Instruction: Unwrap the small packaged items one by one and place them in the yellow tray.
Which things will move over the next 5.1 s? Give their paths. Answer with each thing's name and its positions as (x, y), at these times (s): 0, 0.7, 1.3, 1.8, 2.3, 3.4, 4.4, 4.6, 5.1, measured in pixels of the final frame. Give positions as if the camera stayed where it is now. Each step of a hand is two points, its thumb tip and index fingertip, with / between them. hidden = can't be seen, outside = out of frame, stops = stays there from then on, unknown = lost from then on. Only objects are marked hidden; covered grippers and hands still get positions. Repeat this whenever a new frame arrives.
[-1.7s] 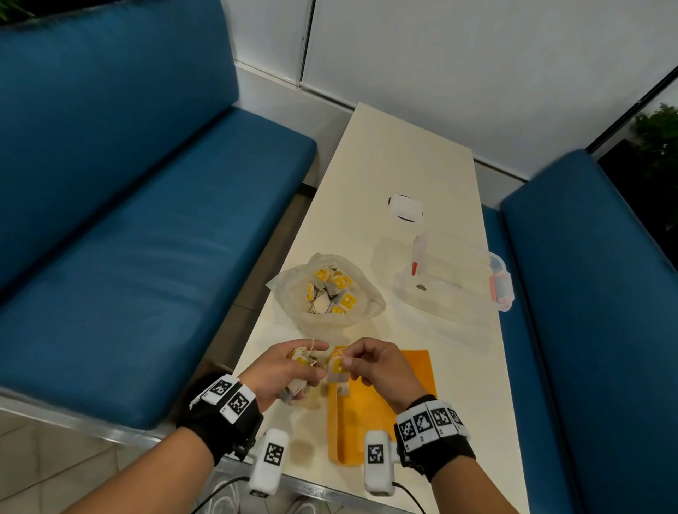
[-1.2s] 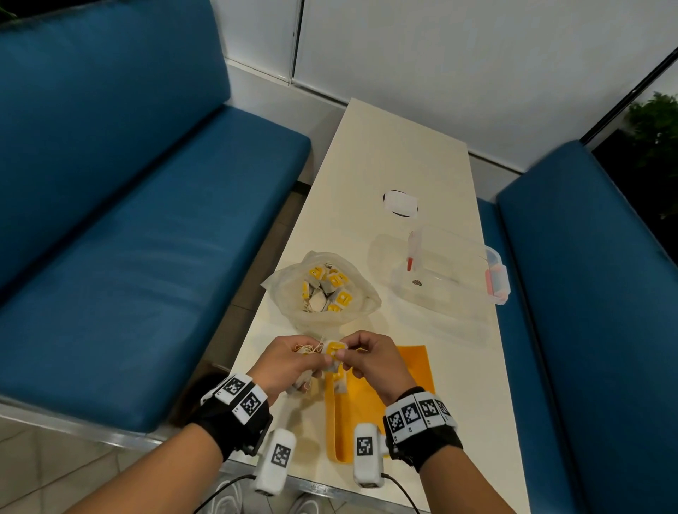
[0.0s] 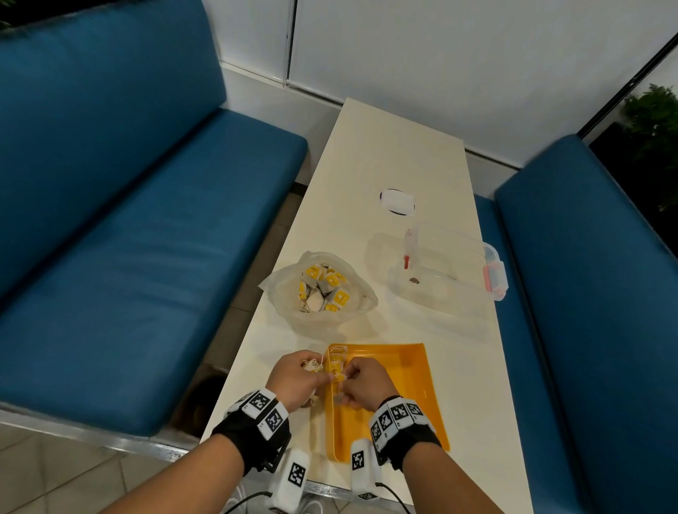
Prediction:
bunch of yellow-tagged tea bags: (312, 369) (305, 370) (288, 360) (240, 371) (273, 381) (269, 359) (289, 327) (271, 318) (312, 343)
white tea bag with yellow tag: hidden hidden (310, 343) (300, 365) (291, 367) (318, 351) (317, 344) (331, 347) (340, 346)
left hand: (332, 377)/(327, 363) (325, 361)/(324, 357) (317, 327)/(322, 329) (271, 364)/(260, 362) (274, 383)/(282, 369) (287, 367)/(289, 365) (312, 336)/(313, 328) (295, 322)/(298, 315) (335, 355)/(333, 347)
right hand: (344, 391)/(345, 382) (343, 376)/(346, 366) (318, 366)/(312, 360) (311, 360)/(304, 342) (296, 362)/(301, 355) (327, 340)/(318, 341) (319, 344)/(318, 338) (334, 341)/(335, 339) (340, 350)/(344, 347)

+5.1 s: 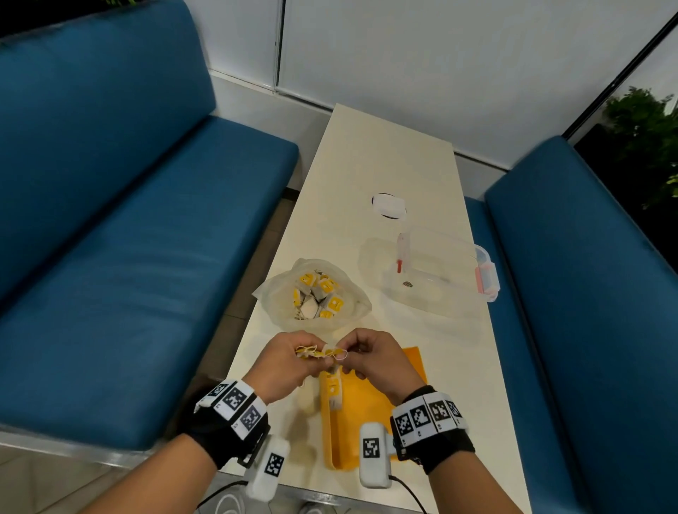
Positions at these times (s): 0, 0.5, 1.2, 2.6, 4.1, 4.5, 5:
bunch of yellow-tagged tea bags: (307, 351) (313, 357) (311, 375) (294, 392) (289, 396) (300, 386) (306, 390)
white tea bag with yellow tag: (335, 353) (340, 356) (336, 391) (333, 397) hidden hidden hidden
white tea bag with yellow tag: hidden hidden hidden hidden (340, 370) (348, 398) (336, 401)
left hand: (330, 362)/(328, 355) (336, 365)/(335, 359) (327, 381)/(320, 355) (296, 339)/(321, 358) (315, 366)/(317, 373) (330, 390)/(317, 394) (331, 396)/(319, 400)
right hand: (336, 357)/(339, 355) (342, 363)/(344, 361) (342, 407)/(340, 399) (324, 368)/(321, 359) (346, 368)/(346, 364) (357, 398)/(354, 390) (340, 415)/(341, 406)

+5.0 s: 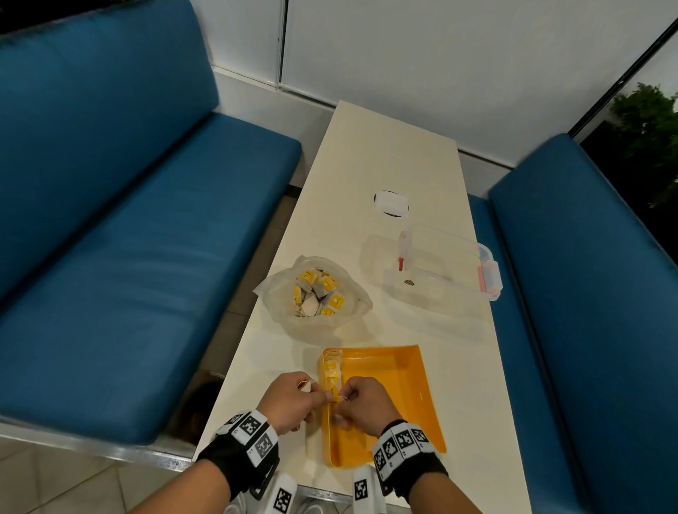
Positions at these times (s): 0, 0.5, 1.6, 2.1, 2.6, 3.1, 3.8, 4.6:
bunch of yellow-tagged tea bags: (306, 387) (301, 383) (296, 407) (287, 399) (289, 412) (283, 408) hidden hidden
white tea bag with yellow tag: hidden hidden hidden (320, 367) (320, 383) (323, 369) (329, 404) (311, 401)
left hand: (331, 393)/(319, 398) (322, 388)/(314, 380) (307, 340)/(338, 372) (317, 371)/(321, 370) (320, 391)/(326, 391) (320, 381)/(326, 367) (311, 389)/(308, 368) (310, 399)/(292, 378)
right hand: (339, 412)/(341, 403) (328, 405)/(332, 398) (307, 379)/(306, 377) (326, 380)/(316, 341) (319, 388)/(315, 371) (324, 371)/(336, 368) (333, 402)/(336, 397) (316, 411)/(319, 397)

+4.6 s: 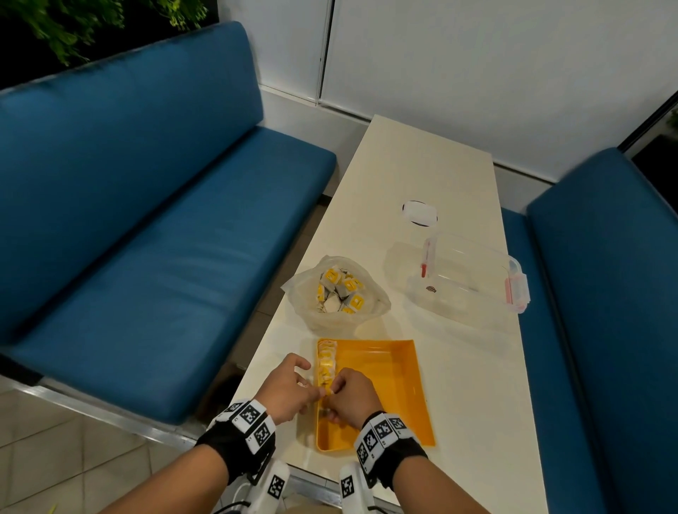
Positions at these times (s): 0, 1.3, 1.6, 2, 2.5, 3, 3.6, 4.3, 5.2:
white tea bag with yellow tag: hidden (316, 375) (323, 363) (329, 361) (330, 364) (340, 380) (327, 400) hidden hidden
left hand: (325, 391)/(310, 369) (325, 354)/(331, 370) (328, 369)/(324, 369) (333, 367)/(325, 363) (329, 365)/(324, 356) (316, 361)/(317, 358) (321, 393)/(326, 375) (323, 381)/(323, 371) (308, 350)/(318, 366)
right hand: (330, 403)/(334, 390) (326, 368)/(319, 362) (334, 363)/(330, 361) (332, 361)/(332, 356) (331, 356)/(334, 355) (344, 374)/(346, 372) (329, 410)/(330, 406) (331, 406)/(327, 399) (311, 370)/(304, 369)

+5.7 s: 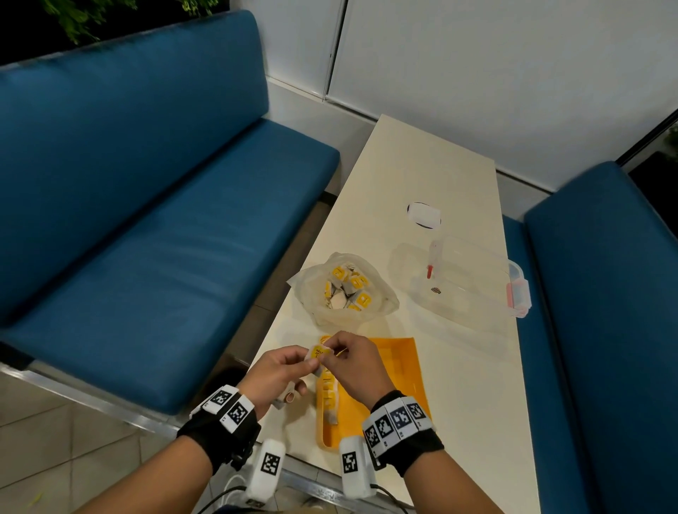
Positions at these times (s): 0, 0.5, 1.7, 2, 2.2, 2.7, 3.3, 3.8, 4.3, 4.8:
bunch of yellow-tagged tea bags: (285, 395) (280, 402) hidden hidden hidden (291, 400) (294, 389) (286, 393) (288, 388) (297, 377)
white tea bag with yellow tag: (318, 355) (343, 390) (329, 412) hidden hidden hidden hidden hidden hidden hidden
white tea bag with yellow tag: hidden hidden hidden hidden hidden hidden (309, 377) (324, 370) (324, 365) (328, 351)
left hand: (316, 362)/(317, 367) (315, 359)/(313, 365) (330, 398)/(318, 386) (329, 399)/(317, 387) (331, 384)/(316, 385) (297, 335)/(319, 362) (305, 338)/(320, 363) (321, 361)/(320, 364) (327, 365)/(326, 364) (328, 355)/(332, 350)
right hand: (321, 352)/(322, 350) (349, 380)/(350, 382) (332, 428)/(326, 414) (333, 415)/(324, 404) (332, 417)/(325, 404) (298, 396)/(298, 381) (302, 390)/(298, 364) (311, 374)/(310, 350) (324, 367)/(322, 352) (343, 357)/(328, 336)

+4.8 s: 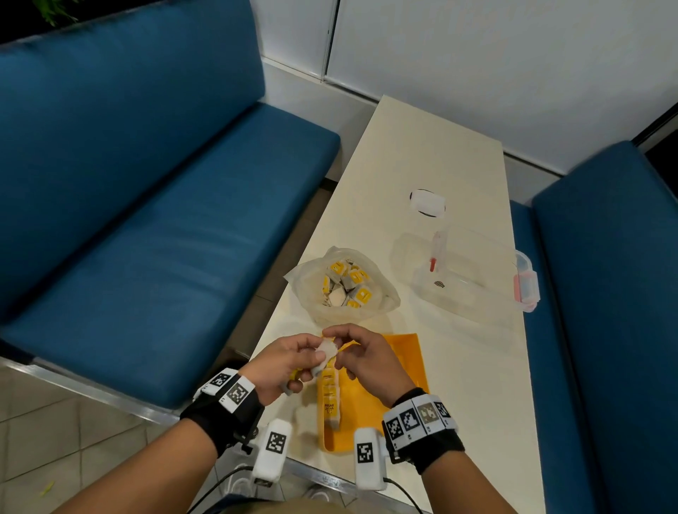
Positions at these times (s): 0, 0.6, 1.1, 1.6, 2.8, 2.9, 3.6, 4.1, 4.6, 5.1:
white tea bag with yellow tag: (325, 352) (337, 347) (336, 429) hidden hidden hidden hidden hidden hidden hidden
white tea bag with yellow tag: hidden hidden hidden hidden (292, 392) (297, 387) (337, 377) (329, 424) (329, 430) (329, 435)
left hand: (326, 356)/(329, 351) (336, 355)/(334, 354) (330, 398)/(334, 374) (330, 400)/(333, 377) (303, 324)/(332, 342) (309, 328)/(333, 344) (322, 374)/(322, 364) (327, 406)/(333, 378) (326, 405)/(333, 359) (327, 405)/(331, 360)
right hand: (341, 358)/(325, 337) (340, 345)/(341, 346) (337, 427)/(339, 425) (337, 426)/(339, 417) (304, 386)/(302, 380) (311, 381)/(310, 380) (340, 376)/(343, 376) (333, 435)/(324, 424) (333, 430)/(336, 408) (353, 339)/(354, 341)

